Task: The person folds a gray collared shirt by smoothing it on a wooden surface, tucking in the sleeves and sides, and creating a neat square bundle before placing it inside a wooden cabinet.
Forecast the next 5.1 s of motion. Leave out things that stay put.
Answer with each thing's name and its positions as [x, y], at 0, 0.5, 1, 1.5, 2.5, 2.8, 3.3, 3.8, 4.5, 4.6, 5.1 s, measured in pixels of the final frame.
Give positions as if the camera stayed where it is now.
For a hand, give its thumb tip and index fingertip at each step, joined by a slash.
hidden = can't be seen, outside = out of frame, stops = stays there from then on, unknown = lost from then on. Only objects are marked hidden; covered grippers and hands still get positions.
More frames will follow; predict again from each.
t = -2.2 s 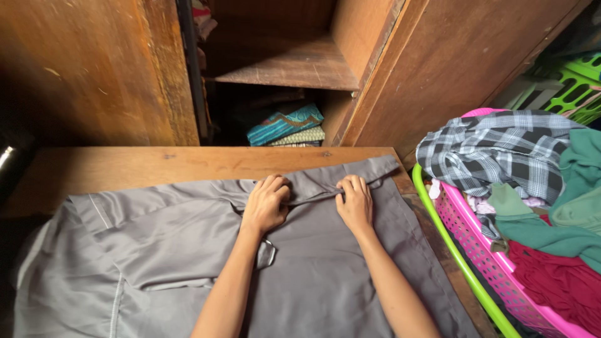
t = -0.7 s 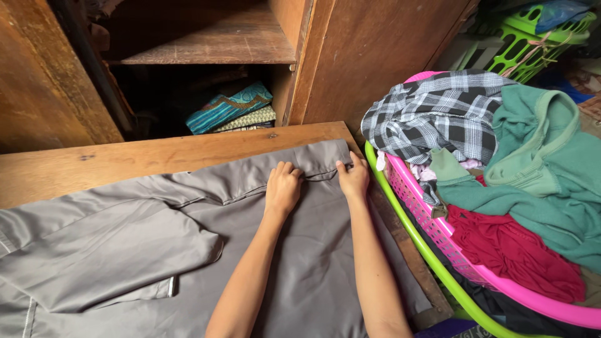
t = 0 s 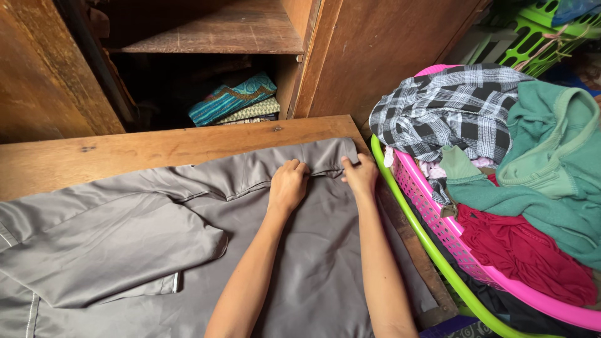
gray collared shirt: [195, 274] [196, 273] [199, 274] [198, 275] [202, 285] [198, 285] [199, 284] [203, 282] [205, 266] [209, 263] [212, 268]
left hand: [306, 177]/[306, 173] [303, 177]/[311, 168] [304, 183]/[306, 177] [305, 185]/[308, 158] [152, 206]/[152, 191] [143, 220]/[147, 208] [31, 237]/outside [9, 259]/outside outside outside [6, 208]/outside
right hand: [344, 155]/[352, 158] [355, 154]/[361, 156] [357, 164]/[363, 157] [317, 167]/[320, 146] [261, 193]/[252, 176] [264, 193]/[259, 179] [167, 194]/[162, 184] [144, 222]/[142, 194] [42, 245]/[19, 209] [43, 246]/[24, 207] [57, 244]/[40, 209]

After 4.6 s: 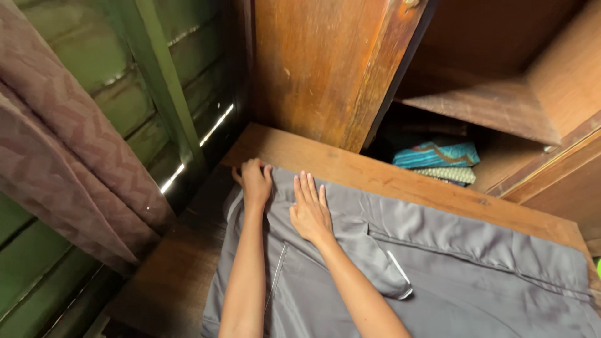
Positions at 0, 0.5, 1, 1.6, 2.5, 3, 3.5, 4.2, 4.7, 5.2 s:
gray collared shirt: [385, 289] [385, 295] [374, 293] [365, 293] [363, 294] [364, 290] [356, 288] [347, 277] stops
left hand: [270, 167]/[264, 170] [289, 172]/[289, 162] [322, 206]/[312, 179] [333, 207]/[331, 178] [389, 217]/[388, 193] [412, 252]/[398, 205] [397, 242]/[415, 236] [460, 255]/[459, 221] [487, 246]/[497, 220] [495, 272]/[486, 231]
right hand: [295, 206]/[299, 177] [297, 208]/[299, 181] [328, 197]/[323, 188] [338, 219]/[341, 196] [386, 232]/[397, 207] [399, 253]/[403, 219] [449, 255]/[445, 226] [500, 270]/[484, 242] [486, 246]/[495, 226] [530, 262]/[558, 253]

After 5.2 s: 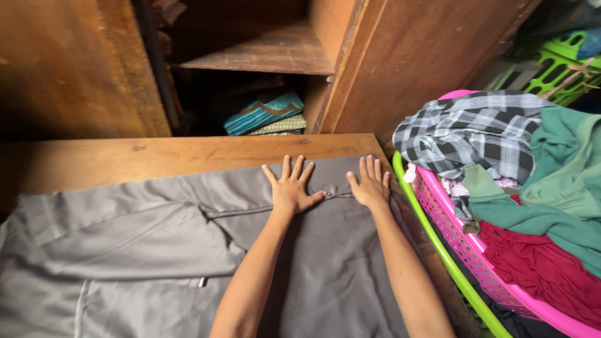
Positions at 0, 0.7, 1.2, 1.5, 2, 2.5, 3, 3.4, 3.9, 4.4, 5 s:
gray collared shirt: [216, 268] [238, 270] [232, 283] [233, 283] [227, 288] [216, 291] [231, 285] [233, 282] [233, 276] [237, 280] [225, 278]
left hand: [324, 196]/[309, 165] [185, 193]/[175, 177] [141, 281]/[138, 254] [146, 259]/[145, 254] [159, 272]/[159, 267] [154, 276]/[156, 277] [104, 261]/[93, 226] [85, 246]/[77, 220] [66, 254]/[63, 245] [77, 234]/[68, 235] [112, 220]/[100, 205]
right hand: [350, 174]/[364, 158] [248, 195]/[246, 170] [218, 237]/[229, 233] [227, 222]/[232, 221] [223, 230]/[233, 222] [179, 333]/[173, 289] [157, 309]/[155, 287] [92, 326]/[106, 301] [155, 235]/[154, 226] [230, 187]/[229, 182] [235, 193]/[235, 175]

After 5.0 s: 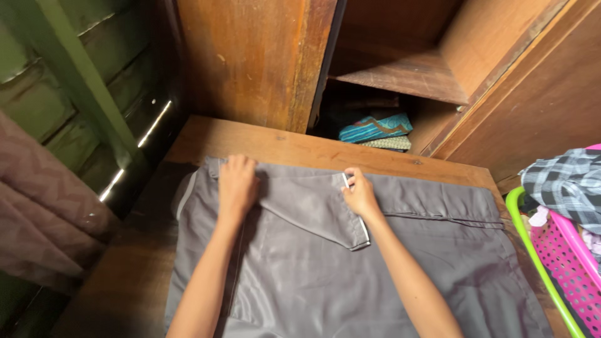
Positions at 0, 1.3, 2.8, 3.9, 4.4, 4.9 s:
gray collared shirt: [324, 258] [320, 268] [319, 231] [313, 225] [321, 233] [318, 232]
left hand: [257, 181]/[254, 167] [280, 192]/[277, 169] [231, 144]/[237, 138] [345, 195]/[353, 178] [344, 184]/[342, 187] [349, 194]/[349, 191]
right hand: [343, 188]/[348, 172] [310, 220]/[318, 191] [320, 153]/[321, 152] [368, 197]/[372, 178] [425, 207]/[424, 189] [437, 203]/[437, 203]

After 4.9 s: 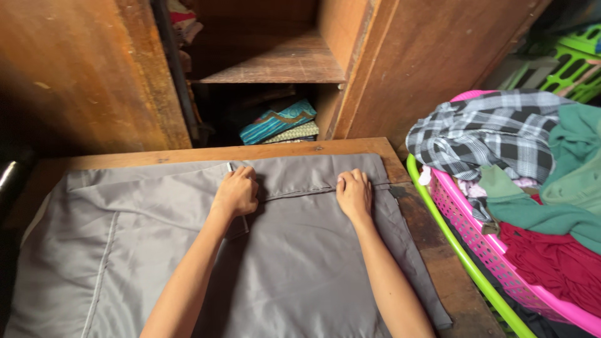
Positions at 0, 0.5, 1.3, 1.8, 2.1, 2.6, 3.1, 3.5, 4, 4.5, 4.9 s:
gray collared shirt: [230, 249] [225, 235] [233, 230] [231, 238] [242, 249] [248, 249] [244, 253] [241, 249] [239, 248] [248, 232] [249, 223]
left hand: [252, 200]/[252, 197] [285, 168]/[285, 149] [304, 149]/[295, 132] [297, 182]/[289, 157] [220, 203]/[201, 181] [124, 261]/[108, 235] [67, 286]/[58, 282] [59, 298]/[68, 288] [59, 298]/[52, 295] [52, 288]/[45, 287] [53, 281]/[45, 281]
right hand: [341, 182]/[341, 181] [360, 169]/[363, 142] [348, 145]/[358, 126] [321, 183]/[327, 159] [228, 230]/[222, 197] [186, 256]/[176, 229] [110, 320]/[85, 319] [71, 324]/[72, 318] [96, 302]/[90, 304] [166, 236]/[197, 214] [186, 188]/[189, 170]

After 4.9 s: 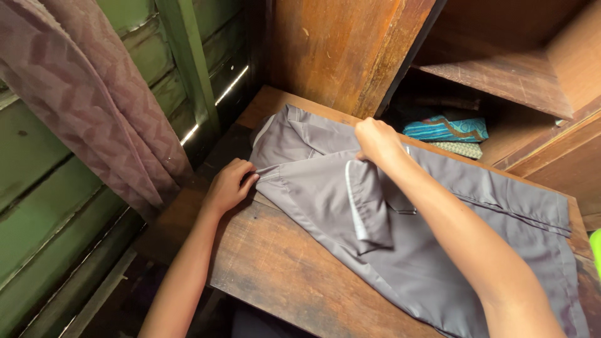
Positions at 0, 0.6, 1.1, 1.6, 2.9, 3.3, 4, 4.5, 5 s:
gray collared shirt: [404, 214] [405, 196] [407, 195] [399, 204] [373, 196] [374, 192] [373, 191] [382, 193] [385, 195]
left hand: [257, 174]/[252, 172] [252, 175]/[248, 164] [260, 184]/[276, 175] [320, 207]/[318, 164] [405, 201]/[406, 192] [408, 202]/[410, 190] [421, 206]/[419, 195] [427, 230]/[447, 205] [456, 234]/[460, 213]
right hand: [359, 156]/[369, 143] [337, 107]/[333, 107] [309, 154]/[313, 126] [374, 218]/[385, 205] [450, 232]/[467, 235] [518, 264]/[533, 260] [559, 285]/[570, 269] [542, 283]/[551, 269] [476, 268]/[498, 247]

